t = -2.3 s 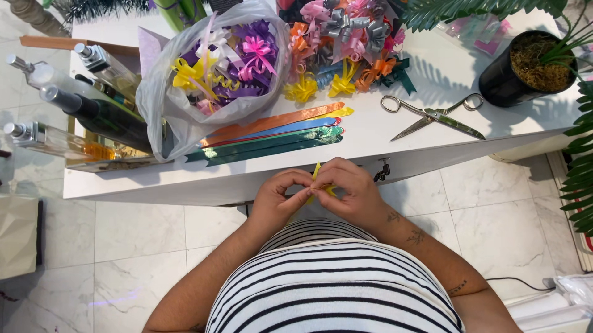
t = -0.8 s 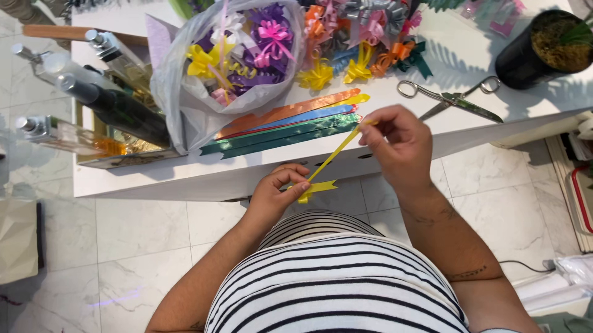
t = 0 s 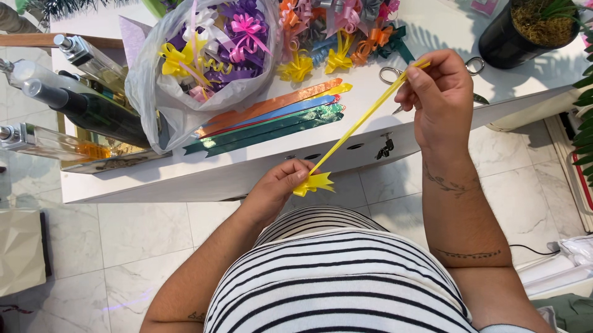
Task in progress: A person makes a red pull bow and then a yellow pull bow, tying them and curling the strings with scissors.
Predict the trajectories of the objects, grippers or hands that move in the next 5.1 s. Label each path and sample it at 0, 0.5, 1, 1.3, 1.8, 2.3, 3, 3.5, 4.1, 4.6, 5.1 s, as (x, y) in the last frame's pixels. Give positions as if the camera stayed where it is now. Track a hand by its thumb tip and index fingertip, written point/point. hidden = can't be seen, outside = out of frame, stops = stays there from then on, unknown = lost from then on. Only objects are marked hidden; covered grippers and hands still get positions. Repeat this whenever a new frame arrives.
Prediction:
yellow pull bow: (310, 183) (322, 176) (327, 188) (327, 184) (318, 190) (310, 188) (321, 186) (333, 185) (339, 159) (345, 173) (347, 182)
left hand: (306, 172)/(309, 179) (314, 165)/(318, 171) (322, 171)/(327, 178) (323, 171)/(328, 173) (322, 188)/(328, 181) (321, 189)/(323, 182) (320, 178)/(319, 180) (327, 175)/(335, 176) (331, 155)/(330, 150) (339, 170)/(341, 163) (341, 179)/(340, 169)
right hand: (412, 68)/(417, 69) (322, 173)/(332, 165) (329, 200)/(324, 197) (328, 200)/(324, 196) (341, 202)/(328, 191) (326, 187)/(330, 184) (363, 172)/(365, 176) (371, 149)/(367, 155) (327, 186)/(326, 179) (356, 159)/(350, 162) (353, 165)/(344, 168)

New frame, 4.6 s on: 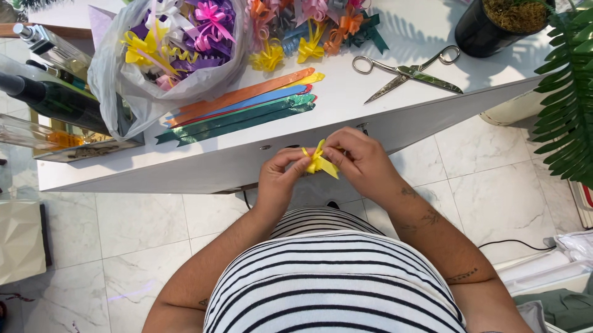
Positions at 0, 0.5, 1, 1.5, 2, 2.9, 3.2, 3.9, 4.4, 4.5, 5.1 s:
yellow pull bow: (317, 163) (319, 171) (323, 186) (312, 172) (306, 175) (299, 176) (300, 178) (292, 175) stops
left hand: (312, 159)/(314, 152) (313, 168)/(312, 158) (319, 184)/(320, 177) (312, 168)/(311, 153) (304, 174)/(304, 161) (301, 175)/(301, 173) (302, 177)/(304, 175) (299, 172)/(299, 170) stops
right hand: (326, 148)/(321, 151) (324, 154)/(317, 157) (322, 168)/(313, 166) (320, 166)/(321, 166) (308, 167)/(309, 167) (372, 163)/(377, 168) (314, 191)/(301, 147) (315, 176)/(318, 184) (326, 174)/(322, 187) (330, 172)/(326, 188) (340, 157)/(331, 181)

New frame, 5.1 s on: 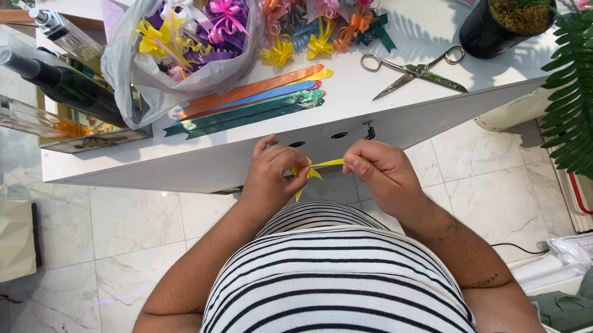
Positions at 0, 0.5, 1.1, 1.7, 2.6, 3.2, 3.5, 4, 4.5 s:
yellow pull bow: (305, 170) (316, 180) (309, 165) (311, 150) (322, 151) (332, 159) (322, 166) (306, 143) (294, 137)
left hand: (306, 168)/(306, 166) (313, 174)/(315, 172) (296, 155)/(296, 156) (294, 151)/(291, 152) (309, 160)/(303, 159) (243, 167)/(252, 159) (290, 186)/(293, 135) (308, 155)/(306, 145) (284, 134)/(293, 134)
right hand: (352, 150)/(343, 173) (367, 152)/(357, 163) (359, 188)/(373, 199) (373, 168)/(375, 185) (330, 164)/(326, 139) (344, 157)/(333, 158) (331, 164)/(321, 166) (330, 140)/(318, 144) (305, 168)/(320, 166)

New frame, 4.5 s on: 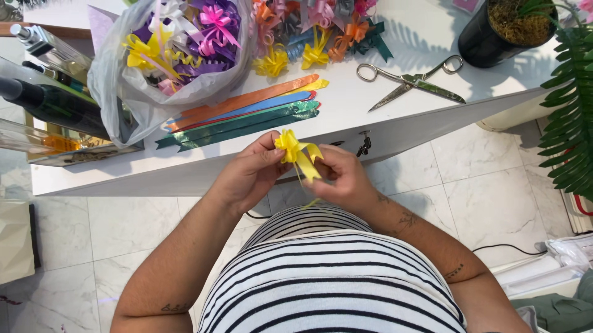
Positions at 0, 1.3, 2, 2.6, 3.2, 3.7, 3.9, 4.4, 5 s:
yellow pull bow: (291, 148) (292, 179) (289, 160) (286, 152) (313, 150) (314, 132) (315, 129) (312, 146) (278, 140)
metal scissors: (411, 81) (411, 81) (411, 81) (411, 81) (415, 97) (393, 147) (379, 144) (348, 151) (308, 152)
left hand: (281, 145)/(291, 144) (296, 195)/(302, 179) (297, 170)/(295, 162) (291, 167)/(288, 148) (311, 163)/(316, 148) (317, 142)/(318, 132) (321, 139)/(320, 131) (319, 159)/(318, 151) (285, 151)/(283, 139)
right hand: (302, 182)/(318, 179) (309, 191)/(316, 203) (318, 192)/(319, 197) (399, 113)/(398, 101) (406, 109)/(403, 93) (382, 163)/(381, 150) (339, 164)/(361, 142) (321, 169)/(335, 143) (293, 167)/(290, 121)

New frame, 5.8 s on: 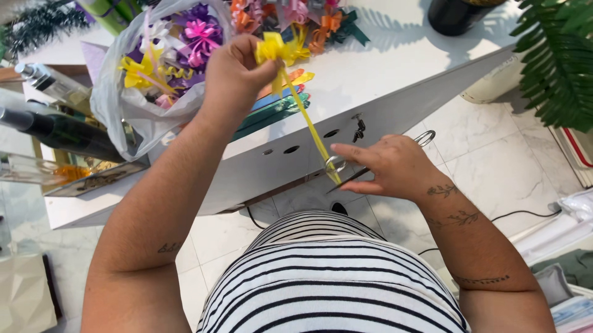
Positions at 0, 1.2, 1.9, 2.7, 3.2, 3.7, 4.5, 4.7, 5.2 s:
yellow pull bow: (274, 51) (285, 93) (284, 90) (300, 111) (294, 118) (245, 99) (255, 107) (263, 110) (291, 110)
metal scissors: (363, 166) (376, 108) (416, 102) (340, 120) (337, 122) (343, 141) (372, 120) (358, 117) (324, 146)
left hand: (282, 61)/(276, 59) (289, 109)/(282, 100) (290, 102)/(289, 94) (307, 122)/(299, 110) (303, 128)/(294, 119) (251, 103)/(245, 100) (261, 113)/(253, 106) (269, 120)/(263, 116) (294, 122)/(289, 118)
right hand: (344, 189)/(335, 148) (348, 128)/(361, 108) (390, 116)/(387, 110) (316, 132)/(329, 124) (300, 132)/(318, 126) (328, 168)/(339, 157) (351, 145)/(357, 118) (333, 133)/(348, 111) (303, 156)/(298, 137)

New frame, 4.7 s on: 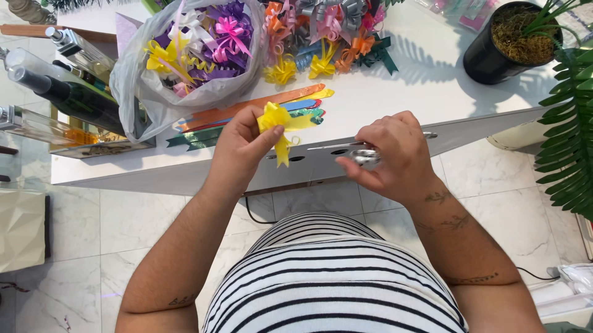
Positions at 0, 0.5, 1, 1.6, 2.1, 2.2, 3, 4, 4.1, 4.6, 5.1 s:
yellow pull bow: (274, 118) (301, 126) (258, 98) (274, 95) outside outside outside hidden hidden hidden hidden
metal scissors: (365, 148) (326, 168) (362, 193) (388, 112) (384, 107) (383, 109) (389, 106) stops
orange pull bow strip: (246, 106) (246, 106) (246, 106) (246, 106) (246, 106) (246, 106) (246, 106) (228, 107) (224, 130) (224, 176) (234, 185)
left hand: (279, 128)/(274, 121) (302, 136)/(300, 130) (259, 104)/(259, 99) (276, 105)/(268, 88) (320, 10)/outside outside (266, 103)/(272, 97) (261, 174)/(262, 146) (254, 173)/(255, 148) (244, 170)/(256, 165) (258, 193)/(264, 183)
right hand: (337, 157)/(357, 139) (303, 172)/(302, 153) (344, 196)/(347, 191) (382, 120)/(369, 103) (378, 117)/(357, 92) (378, 120)/(360, 96) (314, 109)/(306, 104) (277, 119)/(280, 114) (279, 120)/(282, 118) (271, 196)/(272, 185) (257, 183)/(258, 183)

